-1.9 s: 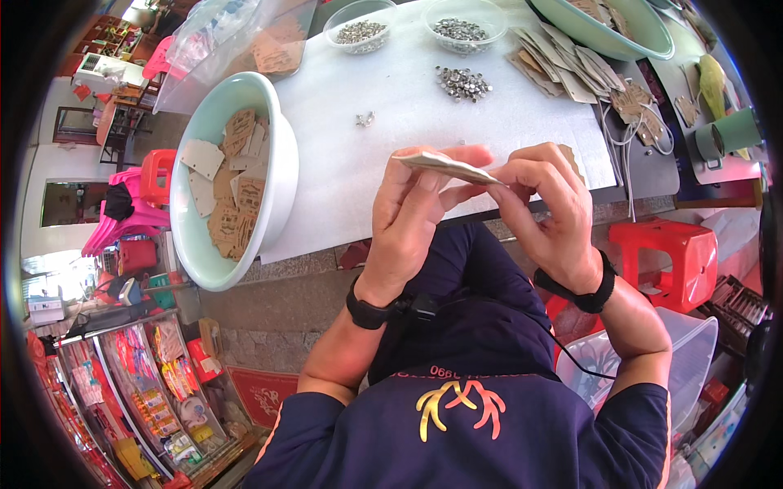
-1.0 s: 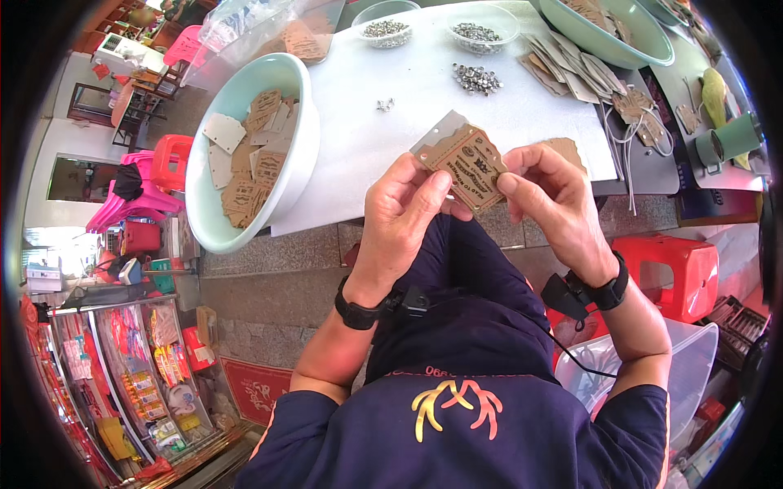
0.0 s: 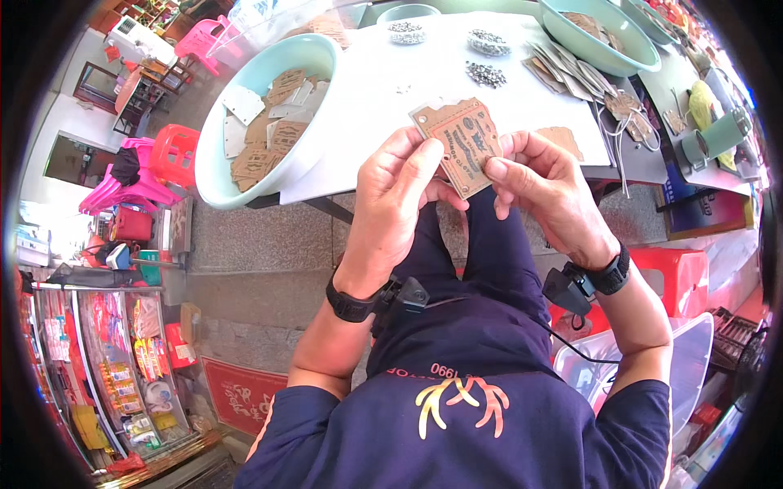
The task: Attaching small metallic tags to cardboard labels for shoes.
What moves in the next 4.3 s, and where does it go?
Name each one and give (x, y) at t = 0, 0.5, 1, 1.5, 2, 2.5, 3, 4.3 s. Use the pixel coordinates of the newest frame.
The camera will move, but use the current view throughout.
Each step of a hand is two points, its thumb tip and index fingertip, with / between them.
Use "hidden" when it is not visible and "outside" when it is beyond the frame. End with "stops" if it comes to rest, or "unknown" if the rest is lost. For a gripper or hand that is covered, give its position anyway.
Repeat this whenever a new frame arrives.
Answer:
brown printed cardboard label with white backing: (461, 145) (473, 180) (476, 163) (475, 163) (481, 157) (492, 193) (470, 134) (476, 157)
left hand: (430, 140)/(452, 131) (453, 159)/(467, 153) (447, 173)/(463, 165) (442, 166)/(455, 156) (456, 150)/(469, 145) (472, 172)/(481, 173) (466, 155)/(471, 134) (447, 143)/(453, 138)
right hand: (498, 161)/(491, 159) (481, 146)/(476, 123) (490, 127)/(481, 132) (495, 143)/(488, 136) (504, 139)/(494, 130) (492, 159)/(495, 156) (502, 127)/(492, 137) (502, 127)/(483, 137)

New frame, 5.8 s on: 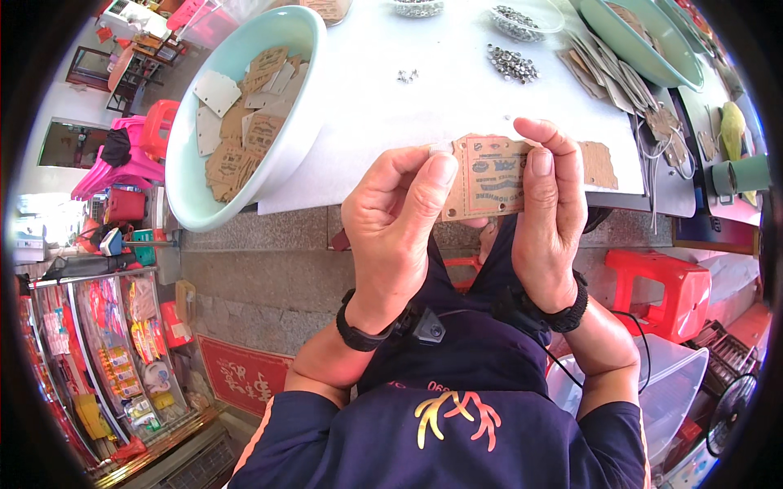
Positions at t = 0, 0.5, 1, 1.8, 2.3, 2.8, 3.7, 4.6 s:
brown printed cardboard label with white backing: (487, 177) (500, 178) (489, 174) (475, 172) (468, 171) (473, 169) (411, 162) (424, 167)
left hand: (435, 165)/(449, 154) (442, 165)/(455, 149) (442, 166)/(458, 149) (445, 165)/(459, 146) (440, 163)/(455, 146) (448, 163)/(458, 149) (385, 153)/(399, 146) (399, 157)/(410, 152)
right hand: (544, 155)/(516, 126) (541, 146)/(496, 117) (536, 144)/(507, 124) (529, 147)/(495, 121) (518, 148)/(477, 155) (516, 149)/(478, 152) (420, 81)/(429, 77) (456, 92)/(459, 86)

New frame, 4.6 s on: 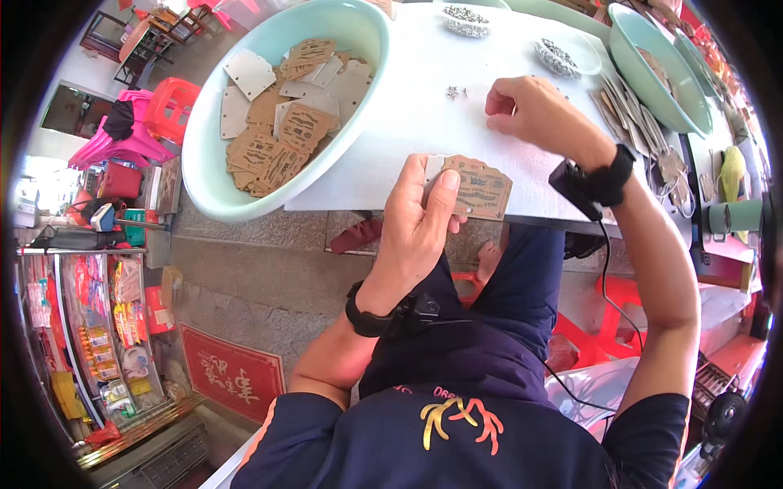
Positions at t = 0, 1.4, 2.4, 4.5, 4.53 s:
brown printed cardboard label with white backing: (472, 187) (526, 218) (519, 212) (484, 179) (483, 180)
left hand: (452, 174)/(458, 170) (517, 198)/(513, 194) (511, 199)/(503, 191) (473, 156)/(474, 144) (471, 159)/(472, 146)
right hand: (499, 117)/(501, 111) (529, 179)/(514, 181) (520, 180)/(518, 188) (549, 94)/(533, 91) (551, 89)/(537, 86)

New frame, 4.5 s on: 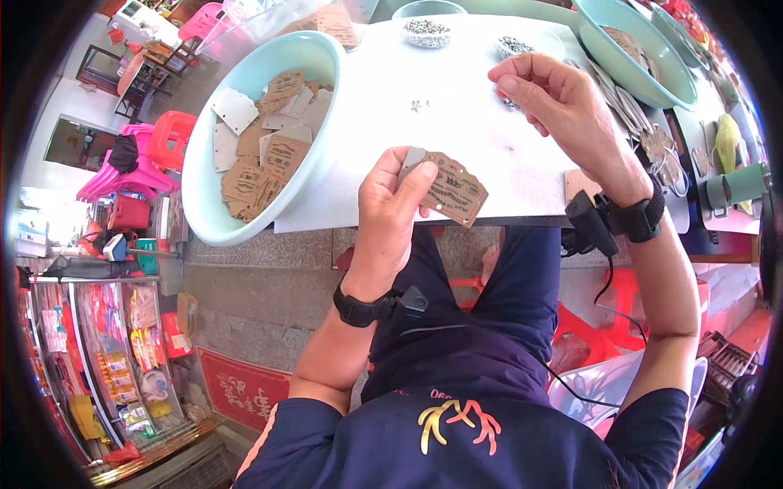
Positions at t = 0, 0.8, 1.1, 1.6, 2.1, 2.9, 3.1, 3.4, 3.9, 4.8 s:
brown printed cardboard label with white backing: (448, 187) (449, 217) (448, 215) (446, 187) (451, 178) (448, 181) (449, 182) (449, 187) (454, 194) (453, 186)
left hand: (432, 168)/(435, 155) (438, 201)/(443, 194) (439, 197)/(446, 187) (427, 171)/(432, 152) (427, 161)/(431, 144) (427, 163)/(429, 148) (426, 162)/(429, 149) (431, 164)/(436, 149) (437, 170)/(440, 157) (438, 167)/(438, 159)
right hand: (502, 86)/(492, 86) (430, 95)/(438, 92) (440, 86)/(452, 84) (482, 133)/(486, 130) (478, 136)/(476, 133) (485, 133)/(486, 132) (481, 138)/(484, 134) (473, 167)/(469, 173) (475, 175)/(473, 181) (476, 180)/(467, 173)

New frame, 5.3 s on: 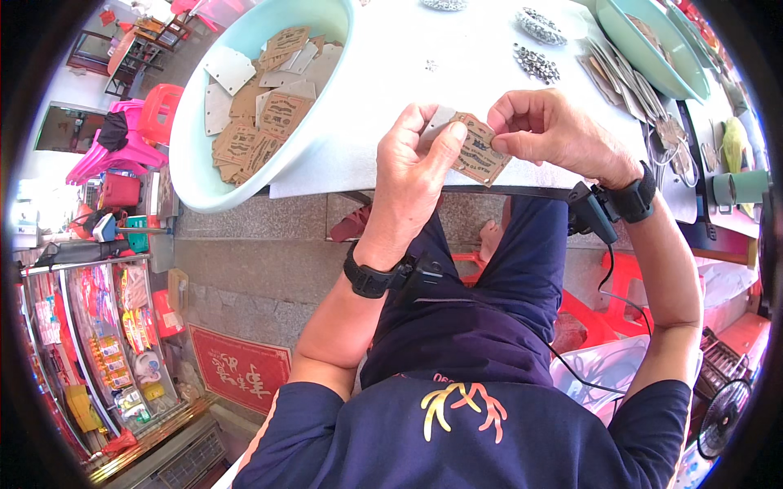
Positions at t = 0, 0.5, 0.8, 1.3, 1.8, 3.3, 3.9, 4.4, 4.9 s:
brown printed cardboard label with white backing: (473, 148) (466, 145) (467, 144) (473, 141) (476, 135) (466, 141) (458, 132) (449, 124) (449, 125)
left hand: (459, 126)/(457, 120) (447, 126)/(446, 106) (443, 120)/(443, 104) (451, 122)/(450, 102) (454, 118)/(455, 98) (454, 135)/(448, 108) (440, 119)/(432, 98) (429, 112)/(419, 89) (426, 112)/(420, 91)
right hand: (497, 143)/(491, 140) (493, 138)/(482, 134) (497, 135)/(484, 134) (504, 130)/(491, 130) (506, 123)/(493, 124) (438, 58)/(441, 56) (465, 77)/(473, 93) (495, 128)/(486, 140) (498, 130)/(489, 142)

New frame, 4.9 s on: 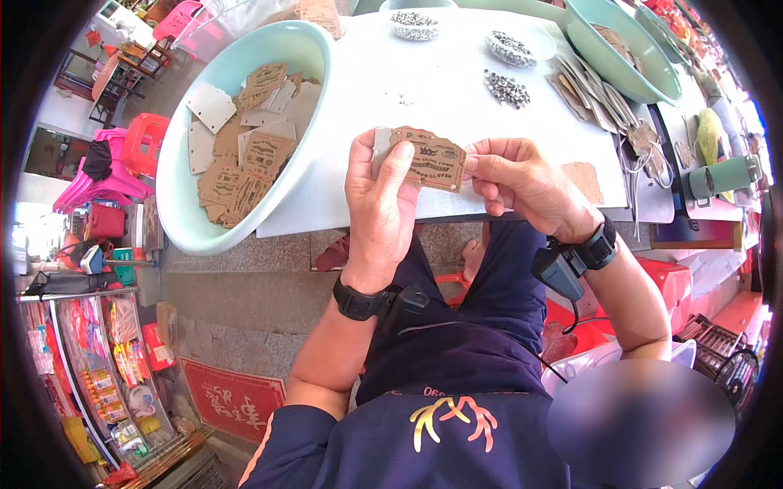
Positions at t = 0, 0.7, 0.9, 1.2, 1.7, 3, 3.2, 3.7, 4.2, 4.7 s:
brown printed cardboard label with white backing: (425, 159) (427, 157) (426, 159) (425, 158) (423, 158) (446, 163) (446, 164) (444, 157) (390, 185) (413, 190)
left hand: (403, 148)/(396, 126) (406, 148)/(394, 129) (406, 150)/(394, 130) (406, 150)/(392, 131) (401, 151)/(389, 132) (420, 151)/(421, 123) (418, 152)/(422, 129) (424, 146)/(424, 127) (367, 175)/(361, 155) (390, 180)/(381, 157)
right hand: (472, 160)/(464, 171) (474, 165)/(469, 174) (472, 165)/(471, 173) (468, 163)/(466, 177) (465, 159)/(459, 172) (500, 162)/(488, 179) (498, 160)/(486, 178) (493, 154)/(484, 163) (548, 119)/(545, 117) (517, 140)/(518, 136)

